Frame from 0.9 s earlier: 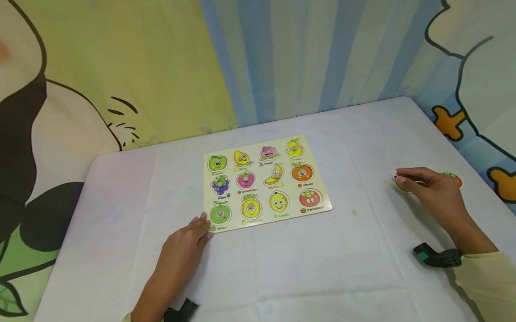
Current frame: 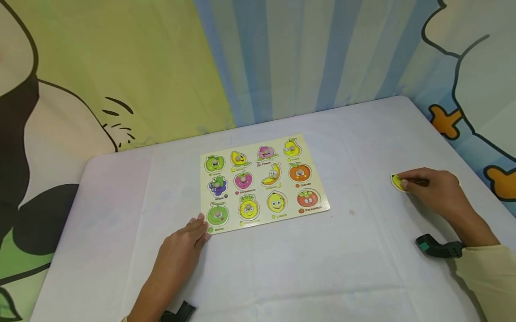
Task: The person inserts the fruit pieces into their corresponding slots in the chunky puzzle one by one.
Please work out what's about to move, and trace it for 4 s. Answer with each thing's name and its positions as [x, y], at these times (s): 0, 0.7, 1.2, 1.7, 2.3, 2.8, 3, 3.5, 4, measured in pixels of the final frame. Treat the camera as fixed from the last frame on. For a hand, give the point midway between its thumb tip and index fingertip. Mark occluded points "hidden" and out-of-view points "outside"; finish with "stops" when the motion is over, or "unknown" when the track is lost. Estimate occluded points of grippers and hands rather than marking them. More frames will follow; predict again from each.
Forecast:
yellow lemon puzzle piece: [402, 182] [383, 174] [355, 176] [324, 181] [294, 191] [278, 198] stops
right hand: [402, 181] [381, 172] [353, 175] [322, 180] [289, 192] [273, 200] [272, 201] stops

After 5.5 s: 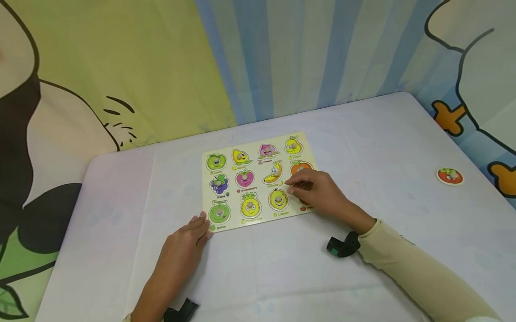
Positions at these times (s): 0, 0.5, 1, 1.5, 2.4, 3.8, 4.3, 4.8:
red-orange persimmon puzzle piece: [450, 176] [450, 176] [450, 176] [450, 176] [450, 176] [444, 172] [420, 169] [390, 173]
right hand: [286, 189] [305, 185] [330, 176] [368, 167] [463, 157] [453, 173] [421, 169] [391, 173]

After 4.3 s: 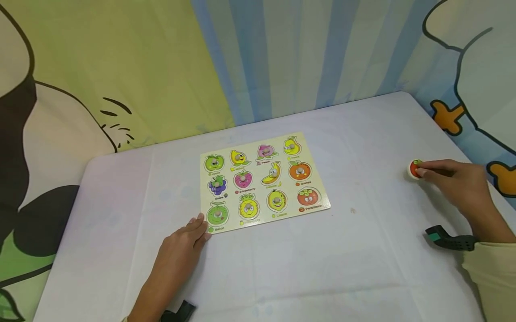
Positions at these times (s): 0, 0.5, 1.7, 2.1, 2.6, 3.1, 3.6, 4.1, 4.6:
red-orange persimmon puzzle piece: [418, 169] [389, 174] [325, 185] [310, 191] [308, 196] stops
right hand: [420, 169] [389, 173] [324, 187] [309, 193] [307, 197] [305, 198] [304, 198] [307, 194] unknown

